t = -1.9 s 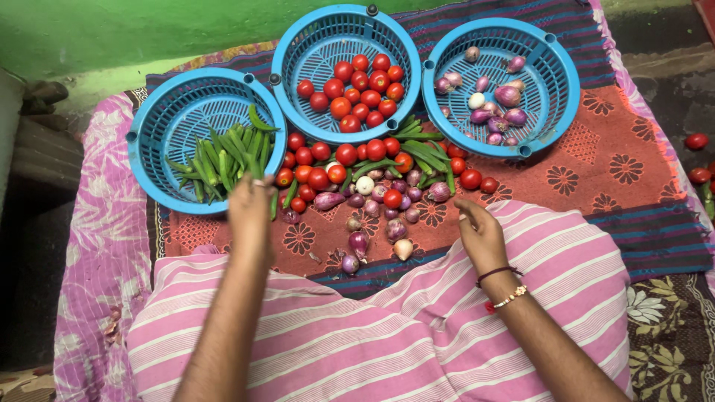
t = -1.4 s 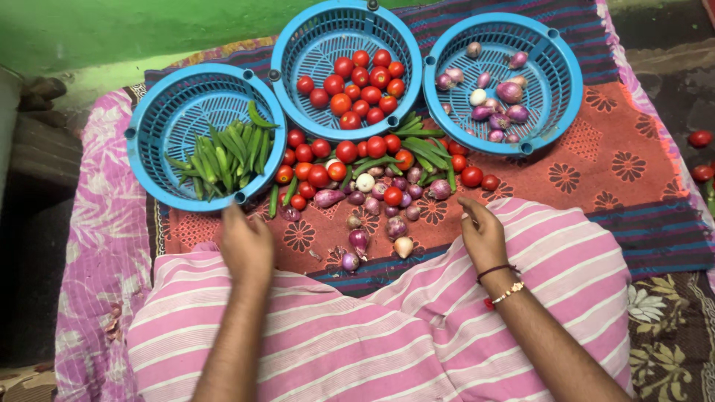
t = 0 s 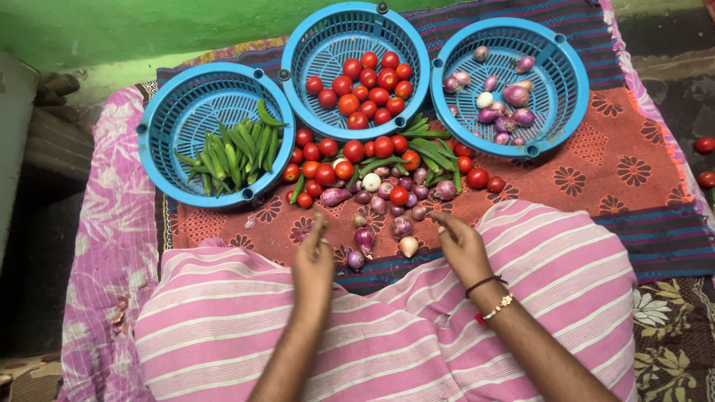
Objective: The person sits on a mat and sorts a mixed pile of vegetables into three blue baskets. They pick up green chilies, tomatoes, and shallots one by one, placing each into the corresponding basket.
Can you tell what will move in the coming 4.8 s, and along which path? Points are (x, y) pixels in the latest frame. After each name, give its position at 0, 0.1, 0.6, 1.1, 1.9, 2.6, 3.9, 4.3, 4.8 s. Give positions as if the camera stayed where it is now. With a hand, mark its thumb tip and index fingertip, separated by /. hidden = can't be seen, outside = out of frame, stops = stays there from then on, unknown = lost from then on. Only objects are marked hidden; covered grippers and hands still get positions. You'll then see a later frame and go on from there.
slender green okra pod: (320, 227) (336, 209) (434, 229) (402, 222) (418, 222) (368, 217) (248, 169) stops
left hand: (325, 244)/(319, 217) (348, 247)/(344, 216) (418, 285)/(431, 254) (410, 246)/(396, 209) (408, 247)/(395, 211) (367, 231)/(361, 215) (320, 235)/(319, 221) (327, 236)/(329, 218) (331, 240)/(333, 221)
right hand: (440, 229)/(431, 214) (427, 227)/(419, 215) (436, 219)/(417, 210) (421, 228)/(408, 213) (416, 228)/(400, 217) (438, 225)/(433, 207) (457, 220)/(452, 206) (454, 201)/(449, 192) (455, 185)/(441, 172)

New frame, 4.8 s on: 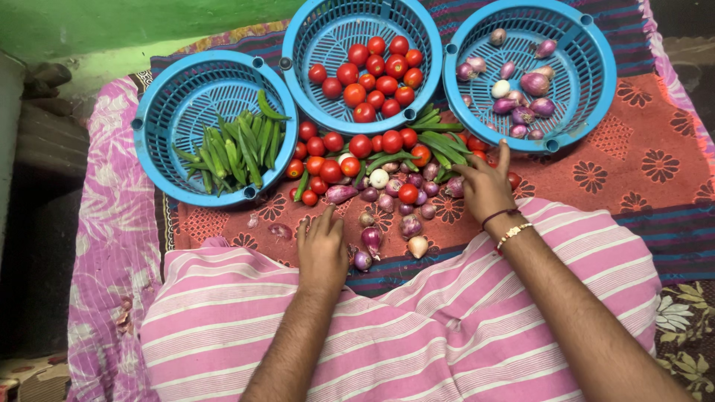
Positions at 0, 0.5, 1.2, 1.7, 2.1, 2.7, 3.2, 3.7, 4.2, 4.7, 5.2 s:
long curved green okra pod: (445, 148) (445, 148) (411, 189) (393, 206) (438, 200) (426, 204) (435, 217) (438, 219) (405, 219) (327, 198) (227, 163)
left hand: (338, 239)/(340, 220) (338, 240)/(338, 219) (405, 220)/(397, 206) (404, 235)/(403, 205) (431, 249)/(424, 210) (413, 239)/(402, 205) (416, 247)/(421, 215) (424, 253)/(408, 217) (412, 237)/(416, 218) (330, 209)/(322, 189) (238, 174)/(214, 152)
right hand: (469, 182)/(454, 168) (472, 187)/(456, 176) (443, 248)/(421, 231) (430, 237)/(421, 214) (438, 217)/(420, 212) (439, 230)/(421, 214) (444, 212)/(416, 209) (453, 207)/(433, 190) (438, 223)/(423, 203) (471, 212)/(467, 193) (478, 223)/(470, 206)

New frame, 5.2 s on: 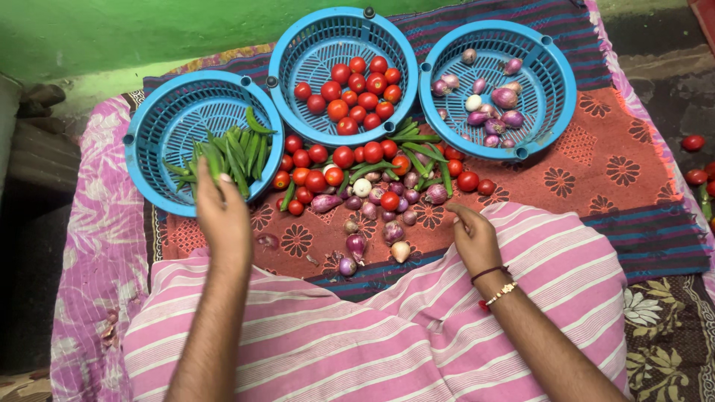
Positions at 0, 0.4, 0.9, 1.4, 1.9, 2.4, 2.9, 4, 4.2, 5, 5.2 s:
long curved green okra pod: (214, 168) (236, 168) stops
small violet shallot: (347, 266) (347, 266) (352, 264) (360, 259) (373, 250) (399, 254) (405, 240) (482, 110) (465, 94) stops
dark purple shallot: (356, 243) (356, 243) (356, 243) (356, 243) (356, 243) (356, 243) hidden (359, 243) (359, 245) (373, 241) (372, 239)
left hand: (225, 178)/(201, 158) (221, 184)/(189, 165) (360, 268)/(346, 239) (345, 272)/(342, 241) (374, 254)/(365, 226) (393, 270)/(392, 227) (386, 253)/(386, 213) (355, 267)/(370, 247) (357, 266)/(370, 248) (384, 270)/(383, 233) (384, 263)/(385, 230)
right hand: (456, 222)/(448, 206) (453, 221)/(445, 207) (443, 229)/(435, 216) (435, 236)/(425, 222) (405, 234)/(393, 227) (402, 239)/(385, 239) (412, 235)/(399, 234) (522, 150)/(505, 152) (493, 180)/(489, 180) (391, 245)/(377, 251) (388, 251)/(380, 255)

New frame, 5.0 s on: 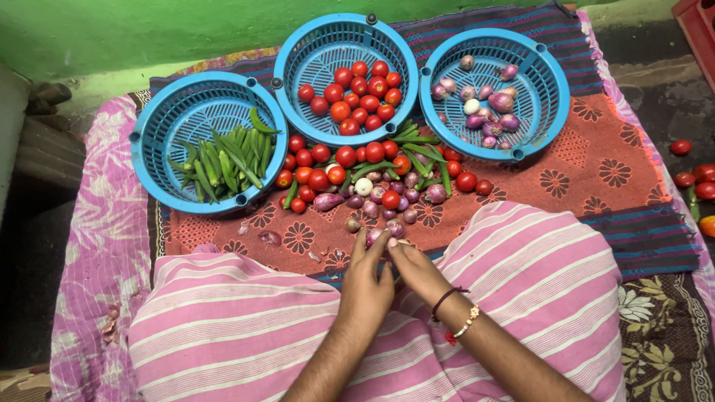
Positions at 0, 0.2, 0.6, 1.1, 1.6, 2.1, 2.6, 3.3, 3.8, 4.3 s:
dark purple shallot: (375, 237) (375, 235) (387, 243) (387, 243) (387, 241) (391, 234) (393, 233) (395, 231) (405, 233) (434, 203)
left hand: (386, 264)/(385, 229) (386, 258)/(387, 226) (382, 254)/(381, 208) (384, 252)/(380, 211) (389, 248)/(378, 206) (393, 242)/(376, 196) (396, 260)/(388, 211) (391, 243)/(381, 211) (391, 252)/(401, 210) (337, 241)/(342, 213)
right hand: (393, 242)/(378, 248) (390, 248)/(382, 251) (396, 244)/(388, 230) (400, 240)/(395, 248) (403, 228)/(371, 243) (402, 229)/(368, 241) (394, 236)/(375, 219) (403, 234)/(384, 225) (408, 231)/(396, 226) (452, 206)/(443, 210)

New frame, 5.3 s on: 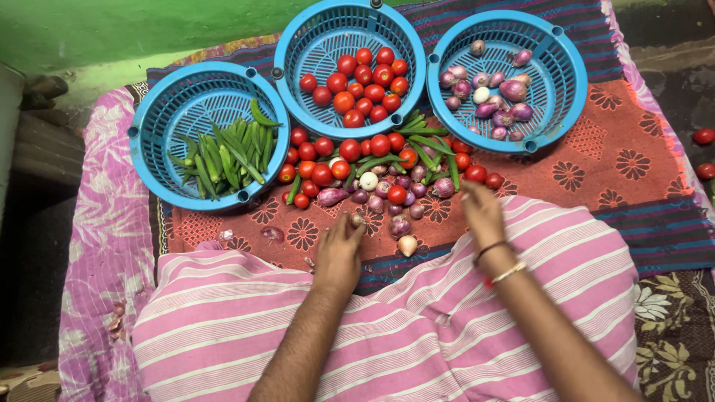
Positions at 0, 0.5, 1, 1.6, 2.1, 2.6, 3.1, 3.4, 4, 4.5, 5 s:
small brownish shallot: (356, 220) (358, 221) (403, 226) (430, 218) (485, 184) (485, 102) (472, 125) stops
pale cream onion: (407, 245) (407, 245) (407, 245) (407, 245) (407, 245) (407, 245) (404, 244) (407, 242) (400, 228) (405, 227) (410, 226)
left hand: (350, 246)/(363, 222) (353, 249)/(366, 222) (396, 261)/(408, 232) (375, 236)/(381, 218) (339, 243)/(348, 223) (343, 245)/(350, 226) (344, 244)/(350, 228) (345, 246)/(350, 230) (400, 252)/(388, 212) (408, 244)/(391, 205) (403, 245)/(391, 210)
right hand: (462, 196)/(461, 182) (425, 234)/(417, 221) (415, 215)/(399, 211) (432, 208)/(414, 201) (490, 172)/(479, 175) (500, 164)/(491, 159) (400, 247)/(404, 239) (408, 245)/(409, 232) (413, 223)/(396, 227) (423, 212)/(399, 224) (427, 210)/(401, 223)

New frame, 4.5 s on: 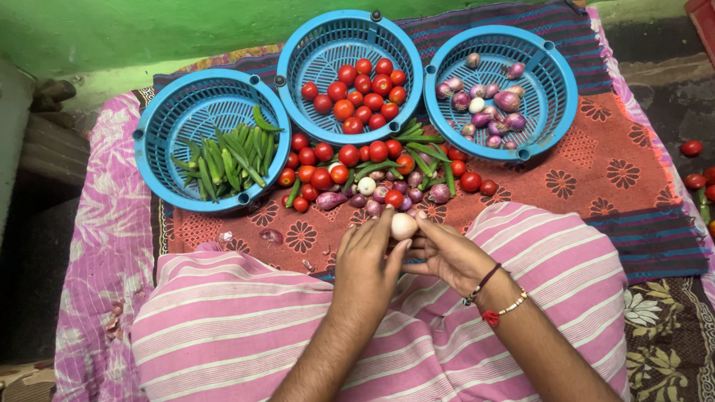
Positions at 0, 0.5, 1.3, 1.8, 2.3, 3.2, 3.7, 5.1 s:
pale cream onion: (403, 226) (408, 225) (411, 225) (410, 227) (419, 221) (415, 221) (432, 217) (486, 137)
left hand: (406, 244)/(390, 206) (401, 244)/(389, 210) (399, 245)/(387, 218) (398, 258)/(396, 222) (376, 236)/(374, 202) (394, 247)/(395, 212) (373, 223)/(374, 207) (339, 246)/(345, 229)
right hand: (421, 213)/(397, 226) (425, 212)/(399, 224) (430, 213)/(402, 220) (420, 217)/(397, 220) (431, 212)/(407, 210) (419, 223)/(422, 195) (441, 212)/(425, 198) (417, 224)/(410, 212)

